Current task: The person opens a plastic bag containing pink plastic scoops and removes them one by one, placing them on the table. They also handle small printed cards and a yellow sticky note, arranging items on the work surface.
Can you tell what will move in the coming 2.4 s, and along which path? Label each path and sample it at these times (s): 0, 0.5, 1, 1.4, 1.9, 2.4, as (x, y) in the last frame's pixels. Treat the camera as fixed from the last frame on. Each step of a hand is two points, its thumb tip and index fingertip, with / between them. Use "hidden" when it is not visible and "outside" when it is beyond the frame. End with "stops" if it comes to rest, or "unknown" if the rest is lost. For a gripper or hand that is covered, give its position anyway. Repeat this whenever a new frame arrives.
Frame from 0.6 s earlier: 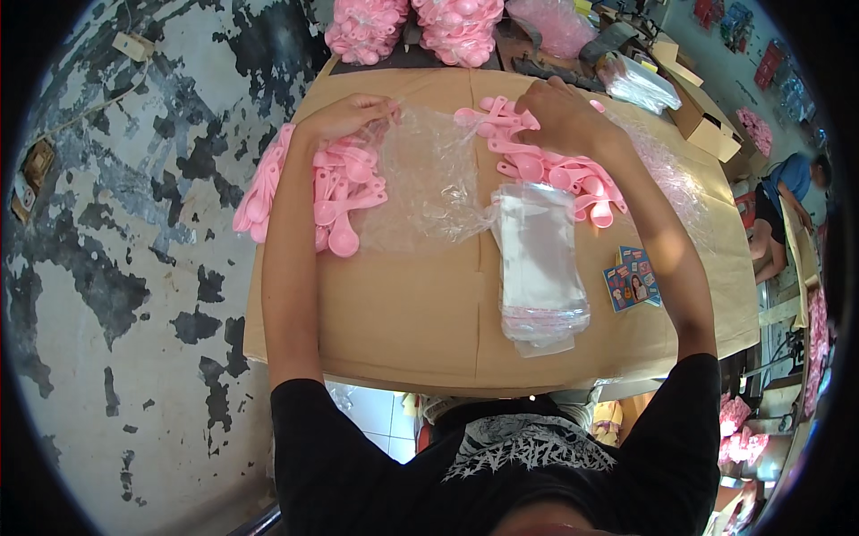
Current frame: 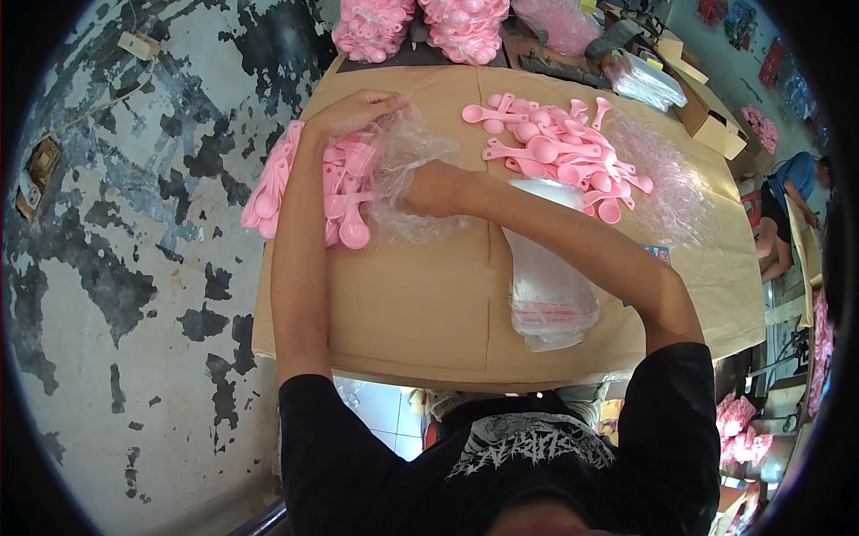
bunch of pink plastic scoops: hidden (427, 187) (514, 119) hidden hidden hidden
bunch of pink plastic scoops: hidden hidden (451, 223) (451, 223) (443, 213) (576, 139)
right hand: (396, 207)/(391, 196) (465, 181)/(452, 173) (554, 124)/(541, 108) (543, 150)/(530, 130) (479, 203)/(476, 194) (577, 113)/(571, 100)

